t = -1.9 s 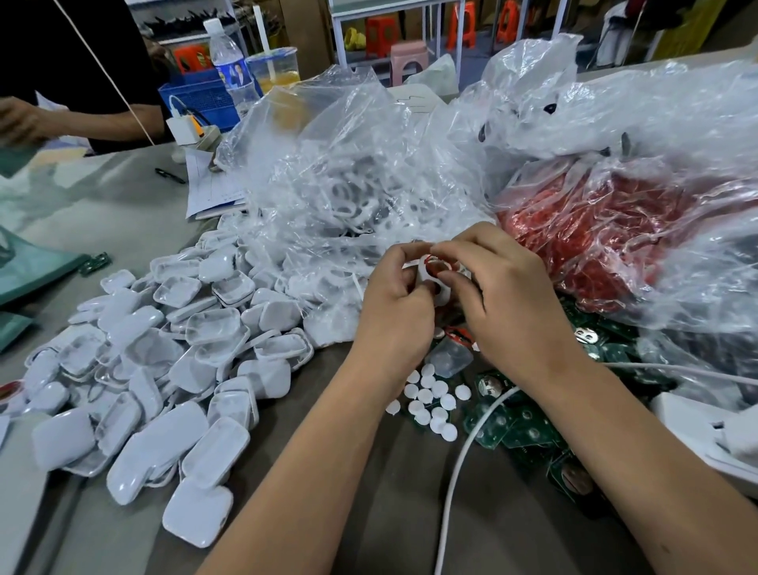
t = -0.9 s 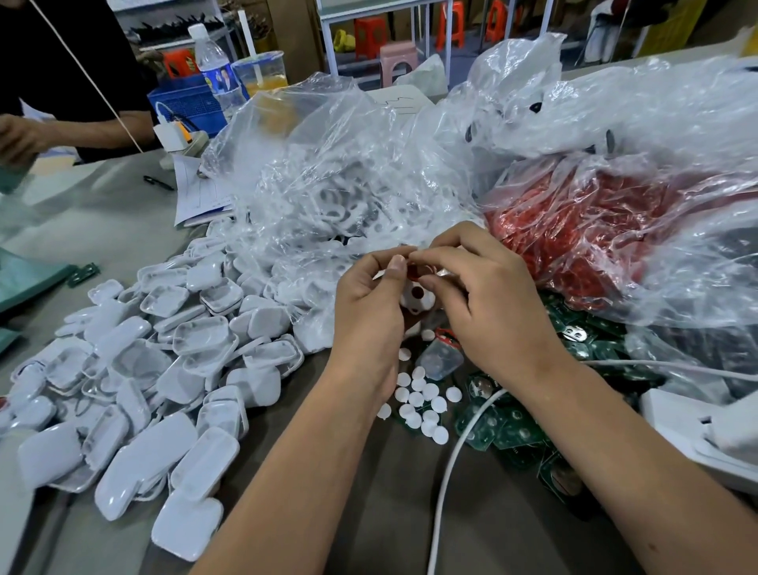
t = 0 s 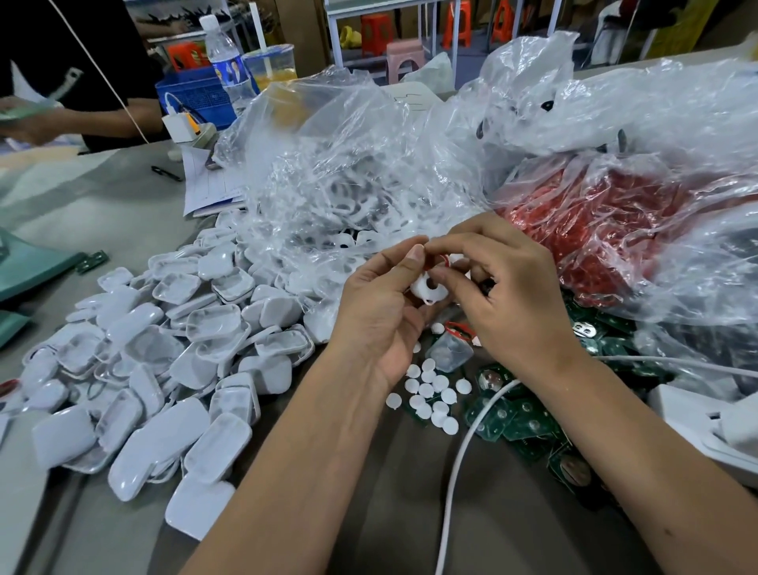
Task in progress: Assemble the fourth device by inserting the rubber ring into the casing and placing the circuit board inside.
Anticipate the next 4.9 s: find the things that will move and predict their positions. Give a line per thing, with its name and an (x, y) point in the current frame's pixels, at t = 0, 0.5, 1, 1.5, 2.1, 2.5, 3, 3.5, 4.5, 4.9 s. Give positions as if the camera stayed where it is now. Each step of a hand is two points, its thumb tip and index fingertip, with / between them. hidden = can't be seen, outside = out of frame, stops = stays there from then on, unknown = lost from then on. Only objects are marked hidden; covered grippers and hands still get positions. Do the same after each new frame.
white plastic casing with holes: (429, 285) (433, 285) (410, 278) (385, 261) (414, 255) (437, 261) (435, 267) (445, 276) (414, 264) (389, 256)
red rubber ring: hidden hidden hidden (389, 249) (421, 253) (444, 259) (447, 268) (448, 277) hidden hidden
black oval insert: hidden hidden hidden (466, 257) (461, 254) (444, 259) (447, 269) (447, 278) (411, 269) (397, 266)
left hand: (424, 253)/(434, 245) (419, 255)/(435, 254) (414, 251)/(413, 249) (404, 248)/(403, 238) (411, 252)/(418, 240) (435, 255)/(440, 240) (436, 262)/(439, 244) (431, 263)/(443, 251) (419, 257)/(434, 258) (392, 261)/(400, 254)
right hand: (437, 268)/(432, 245) (433, 271)/(440, 254) (457, 239)/(428, 242) (451, 270)/(464, 239) (458, 256)/(459, 248) (451, 263)/(436, 255) (452, 271)/(440, 260) (438, 281)/(452, 248) (434, 270)/(426, 244) (439, 273)/(413, 246)

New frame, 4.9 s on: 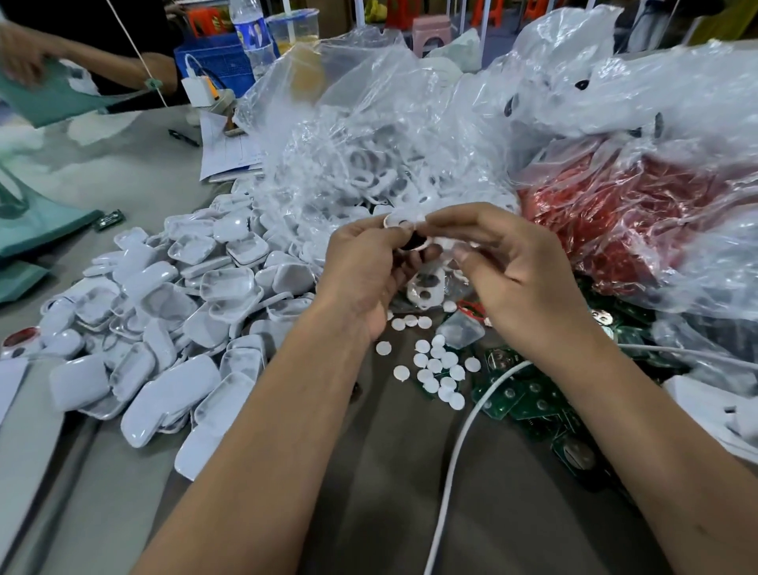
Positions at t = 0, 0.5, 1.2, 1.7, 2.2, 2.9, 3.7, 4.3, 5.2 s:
white plastic casing with holes: (406, 229) (402, 231) (444, 251) (458, 252) (455, 252) (453, 255) (455, 250) (461, 250) (479, 252)
black oval insert: (413, 239) (411, 245) (431, 251) (443, 252) (443, 253) (445, 255) (445, 253) (452, 258) (476, 262)
left hand: (408, 235)/(417, 228) (406, 245)/(408, 215) (426, 254)/(456, 222) (444, 250)/(453, 232) (441, 253)/(456, 236) (442, 255)/(459, 237) (443, 255)/(463, 235) (450, 260)/(464, 240) (468, 224)/(503, 258)
right hand: (457, 249)/(433, 219) (413, 328)/(426, 321) (468, 247)/(472, 234) (465, 243)/(468, 242) (466, 246)/(469, 246) (466, 246)/(468, 250) (465, 248)/(475, 237) (472, 245)/(478, 239) (490, 218)/(492, 223)

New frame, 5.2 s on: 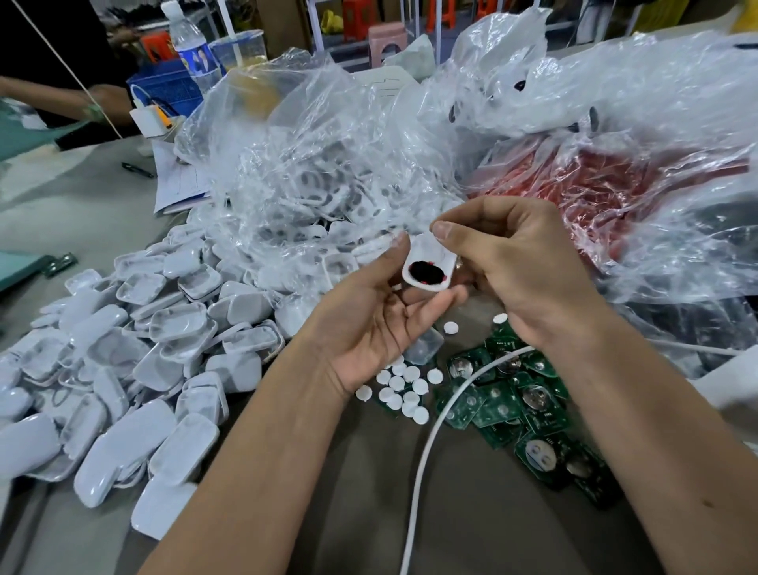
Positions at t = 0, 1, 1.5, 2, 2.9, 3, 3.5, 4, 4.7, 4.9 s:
white plastic casing with holes: (429, 262) (404, 240) (406, 244) (410, 245) (401, 240) (395, 239) (392, 233) (408, 222) (406, 237) (400, 253)
red rubber ring: (426, 273) (404, 250) (407, 251) (409, 257) (401, 251) (396, 250) (406, 238) (417, 225) (420, 240) (412, 257)
black oval insert: (426, 273) (404, 250) (407, 251) (409, 257) (401, 251) (396, 250) (394, 243) (416, 225) (420, 239) (412, 255)
translucent plastic cover: hidden hidden hidden (484, 155) (452, 224) (449, 222) (453, 254) (477, 233) (468, 239) (463, 249)
left hand: (413, 236)/(453, 266) (388, 230)/(427, 223) (392, 235)/(428, 227) (396, 237)/(428, 219) (387, 231)/(420, 209) (382, 230)/(414, 210) (375, 229)/(401, 212) (402, 237)/(401, 230) (401, 247)/(397, 244) (397, 260)/(392, 262)
right hand: (435, 228)/(438, 232) (464, 169)/(471, 157) (455, 156)/(468, 147) (516, 138)/(486, 131) (462, 218)/(455, 210) (462, 219)/(451, 209) (389, 253)/(409, 237) (409, 229)/(417, 229) (410, 243)/(421, 243) (399, 269)/(411, 272)

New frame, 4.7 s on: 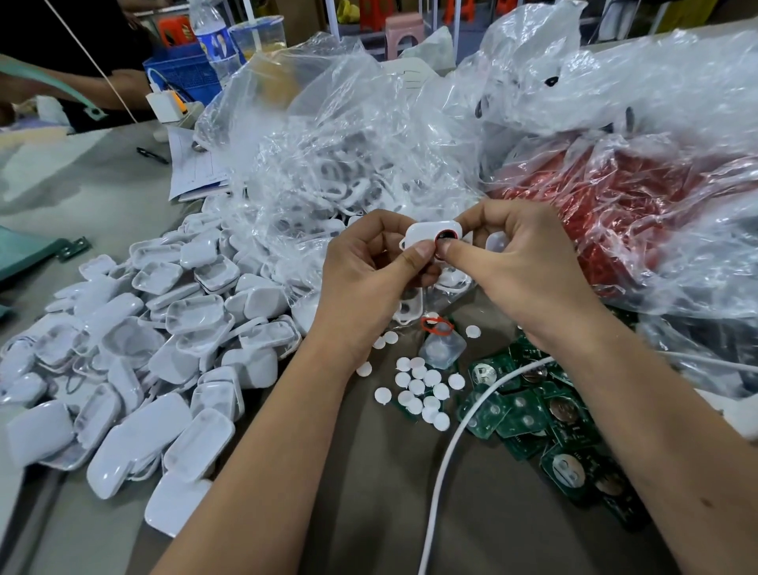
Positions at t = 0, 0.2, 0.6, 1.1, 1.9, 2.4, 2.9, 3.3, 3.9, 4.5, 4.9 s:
white plastic casing with holes: (431, 237) (425, 253) (390, 259) (396, 277) (396, 349) stops
red rubber ring: (447, 241) (438, 258) (399, 266) (403, 289) (391, 359) stops
black oval insert: (447, 239) (439, 256) (400, 300) (402, 298) (404, 297) (402, 269) (394, 270) (396, 263) (452, 248) (432, 272) (437, 273)
translucent plastic cover: (496, 242) (492, 252) (482, 263) (462, 278) (438, 296) (458, 270) (467, 266) (474, 259) (486, 256) (497, 253) (492, 257)
left hand: (426, 247)/(422, 244) (422, 261)/(416, 262) (379, 263)/(379, 261) (374, 278)/(383, 244) (350, 253)/(354, 243) (387, 285)/(389, 263) (377, 280)/(384, 263) (380, 278)/(387, 259) (405, 367)/(421, 303) (402, 334)/(413, 307) (395, 327)/(405, 319)
right hand: (435, 243)/(447, 243) (424, 270)/(435, 274) (420, 270)/(417, 278) (419, 255)/(421, 274) (388, 308)/(400, 297) (400, 287)/(400, 273) (401, 290)/(401, 266) (409, 274)/(410, 259) (459, 246)/(436, 241) (440, 281)/(433, 256) (437, 284)/(434, 268)

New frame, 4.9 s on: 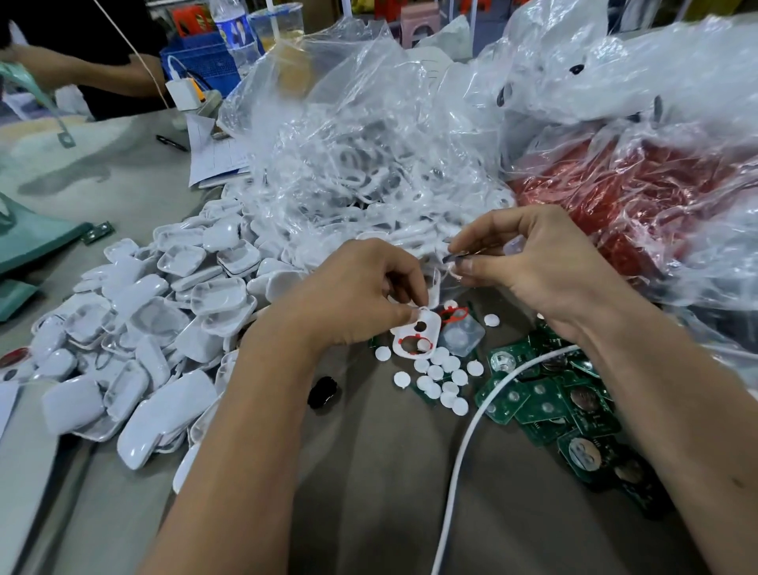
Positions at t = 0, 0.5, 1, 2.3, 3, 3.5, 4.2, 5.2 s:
white plastic casing with holes: (417, 334) (411, 320) (404, 283) (418, 235) (438, 234) (448, 237) (437, 236) (434, 241)
red rubber ring: (415, 344) (410, 331) hidden (427, 233) (444, 232) (454, 235) (447, 236) (443, 240)
black oval insert: (457, 261) (454, 251) (449, 260) (443, 240) (450, 236) (456, 236) (447, 236) (443, 240)
translucent plastic cover: (514, 245) (518, 240) (512, 247) (508, 237) (510, 238) (515, 235) (536, 226) (544, 306)
left hand: (413, 313)/(424, 306) (400, 298)/(410, 292) (385, 282)/(399, 272) (398, 244)/(403, 233) (434, 238)/(429, 239) (432, 242)/(431, 241) (449, 265)/(435, 228) (443, 269)/(430, 232)
right hand: (456, 271)/(454, 255) (462, 261)/(450, 249) (455, 282)/(444, 256) (442, 237)/(447, 238) (453, 218)/(461, 227) (454, 234)/(471, 233) (468, 221)/(492, 230) (480, 248)/(478, 251)

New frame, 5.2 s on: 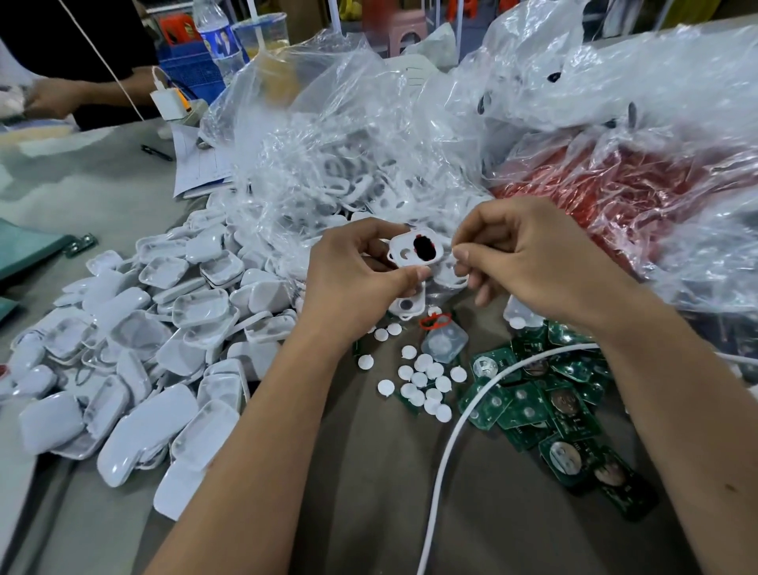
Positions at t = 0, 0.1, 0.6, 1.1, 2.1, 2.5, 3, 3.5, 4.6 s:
white plastic casing with holes: (416, 249) (418, 250) (432, 292) (440, 318) (441, 318) (437, 318) (437, 313) (438, 311) (424, 287)
red rubber ring: (424, 248) (428, 249) (444, 294) hidden hidden hidden hidden hidden hidden
black oval insert: (424, 248) (428, 249) (444, 294) (449, 321) (448, 326) (444, 326) (443, 321) (446, 318) (433, 293)
small white button disc: hidden hidden (441, 259) (426, 311) (430, 305) (429, 305) (429, 300) hidden hidden
left hand: (425, 276)/(412, 239) (428, 277)/(416, 241) (430, 321)/(438, 285) (427, 340)/(434, 311) (423, 344)/(433, 297) (420, 341)/(436, 298) (419, 335)/(435, 293) (423, 300)/(435, 286) (407, 291)/(421, 273)
right hand: (460, 255)/(459, 258) (451, 251)/(449, 253) (445, 264)/(437, 250) (424, 308)/(421, 308) (421, 308)/(415, 273) (421, 304)/(409, 281) (423, 300)/(406, 280) (417, 296)/(404, 278) (432, 298)/(426, 279)

